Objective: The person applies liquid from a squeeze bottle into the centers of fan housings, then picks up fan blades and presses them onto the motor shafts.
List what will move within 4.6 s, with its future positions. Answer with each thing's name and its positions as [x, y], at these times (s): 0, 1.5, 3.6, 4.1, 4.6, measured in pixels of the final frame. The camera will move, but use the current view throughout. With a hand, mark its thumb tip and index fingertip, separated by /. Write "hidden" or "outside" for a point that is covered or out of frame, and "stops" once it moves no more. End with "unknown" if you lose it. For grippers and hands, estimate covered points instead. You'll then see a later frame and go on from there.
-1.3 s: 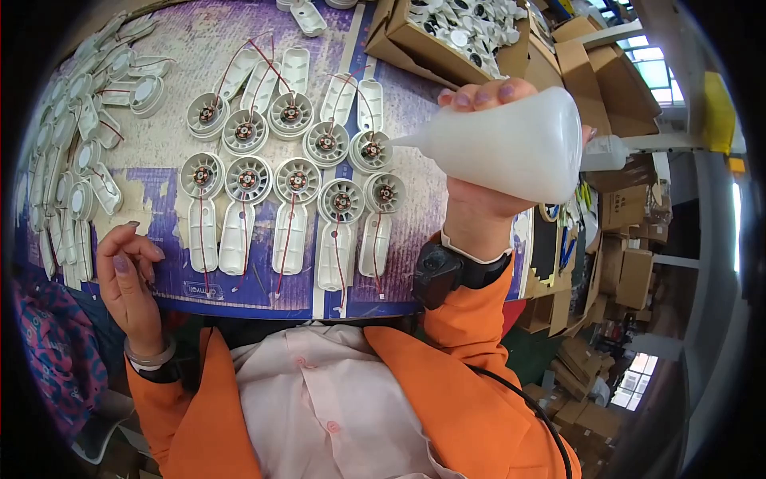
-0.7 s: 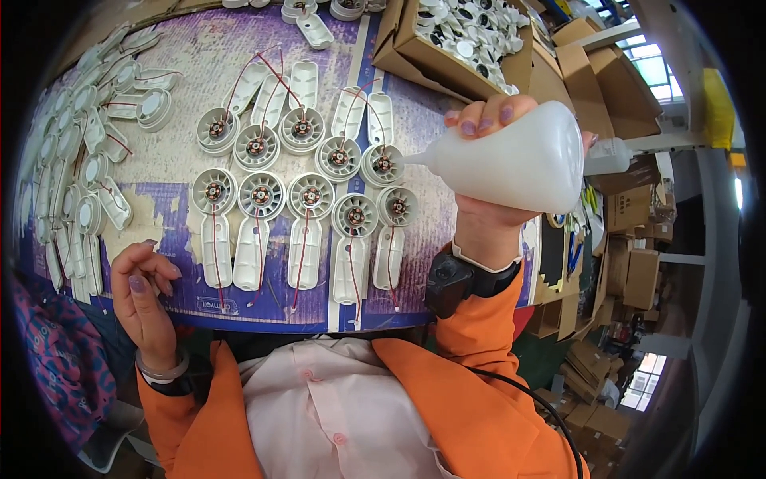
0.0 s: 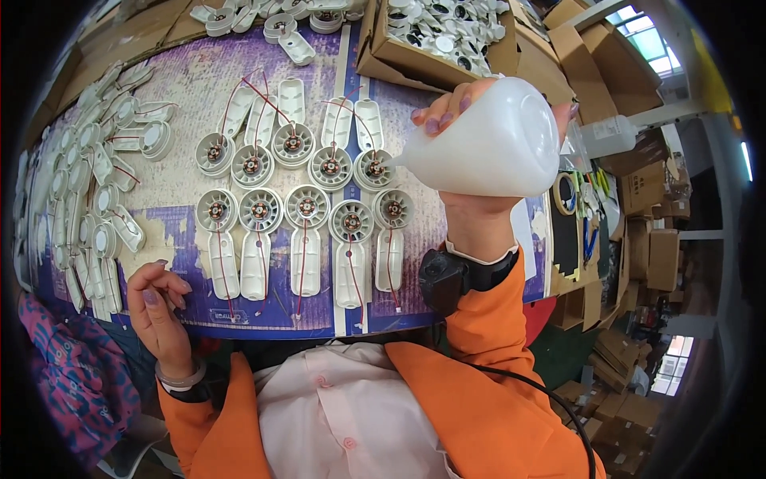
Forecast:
translucent white squeeze bottle: [485, 141] [475, 140] [465, 135] [471, 134] hidden
right hand: [567, 119]/[481, 85] [554, 112]/[461, 95] [560, 117]/[463, 77] [559, 115]/[475, 82] unknown

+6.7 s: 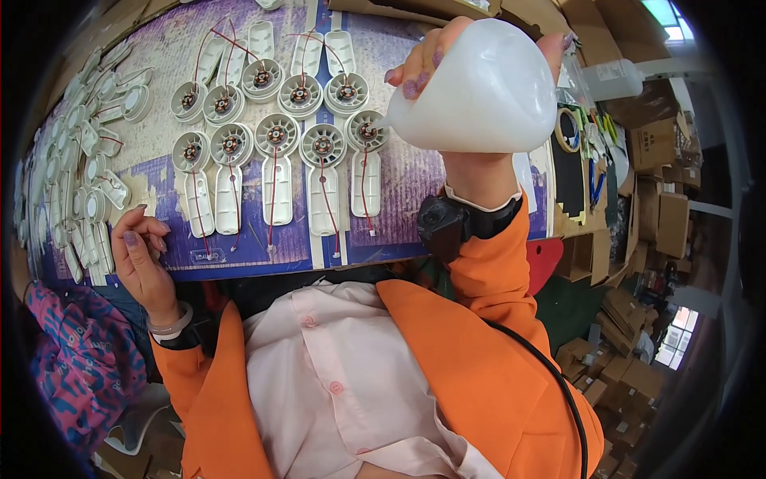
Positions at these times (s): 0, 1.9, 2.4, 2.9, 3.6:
right hand: [569, 48]/[447, 61] [564, 38]/[469, 33] [552, 38]/[474, 25] [553, 40]/[471, 30] [577, 32]/[455, 34]

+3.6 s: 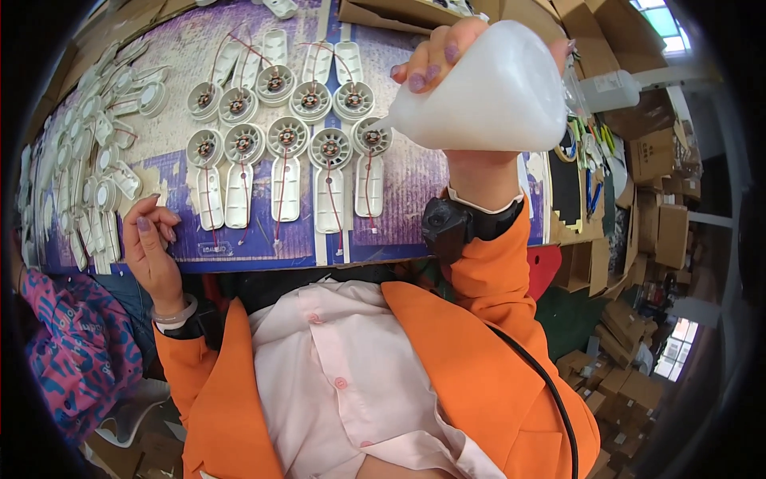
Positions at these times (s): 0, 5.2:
translucent white squeeze bottle: [482, 93] [384, 31]
right hand: [571, 43]/[461, 46] outside

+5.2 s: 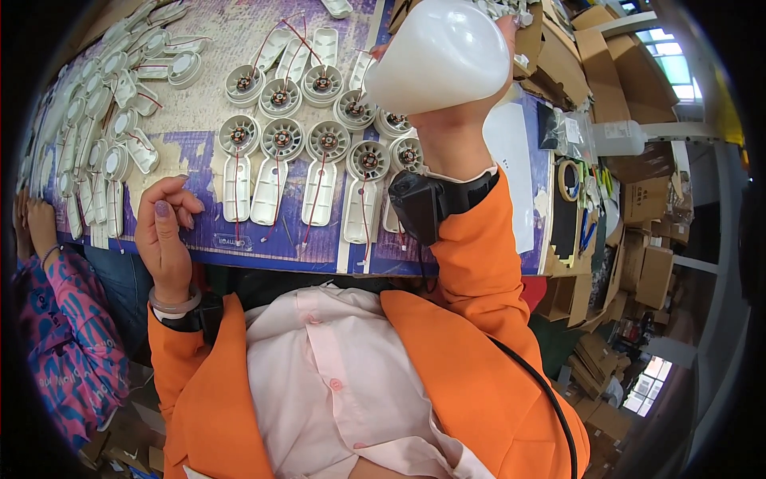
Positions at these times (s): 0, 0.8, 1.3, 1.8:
translucent white squeeze bottle: [439, 60] [437, 60] [463, 24] [386, 3]
right hand: [511, 29]/[441, 7] [507, 27]/[444, 9] [547, 2]/outside outside

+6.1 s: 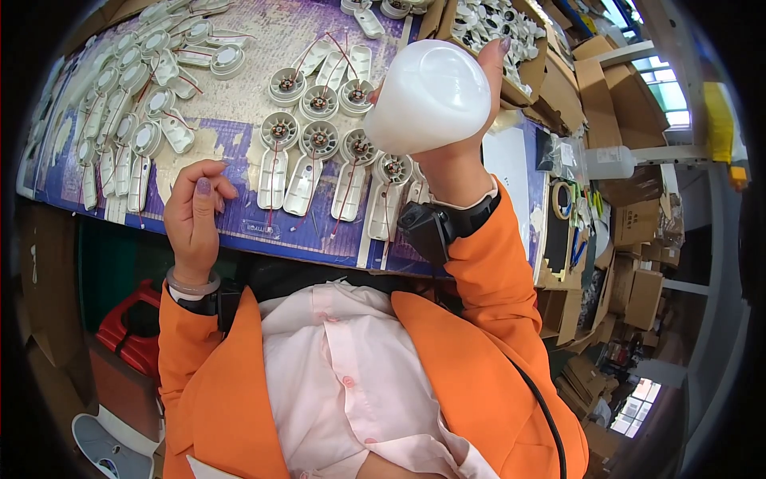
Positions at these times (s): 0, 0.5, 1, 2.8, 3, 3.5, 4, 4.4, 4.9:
translucent white squeeze bottle: [429, 98] [425, 99] [452, 75] [361, 30] [361, 30] [359, 33] [380, 10] [340, 0] [320, 6]
right hand: [507, 52]/[411, 61] [502, 50]/[409, 56] [531, 38]/[429, 25] outside outside outside outside outside outside

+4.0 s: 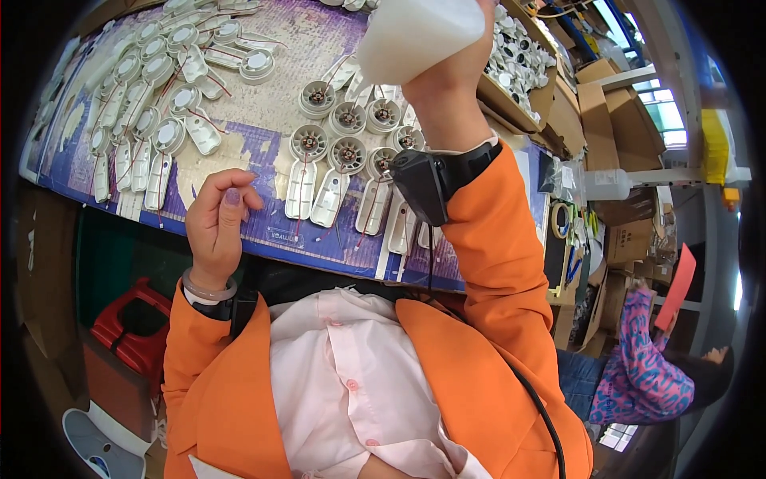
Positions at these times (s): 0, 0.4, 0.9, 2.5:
translucent white squeeze bottle: [416, 37] [378, 21] [359, 25] [372, 18]

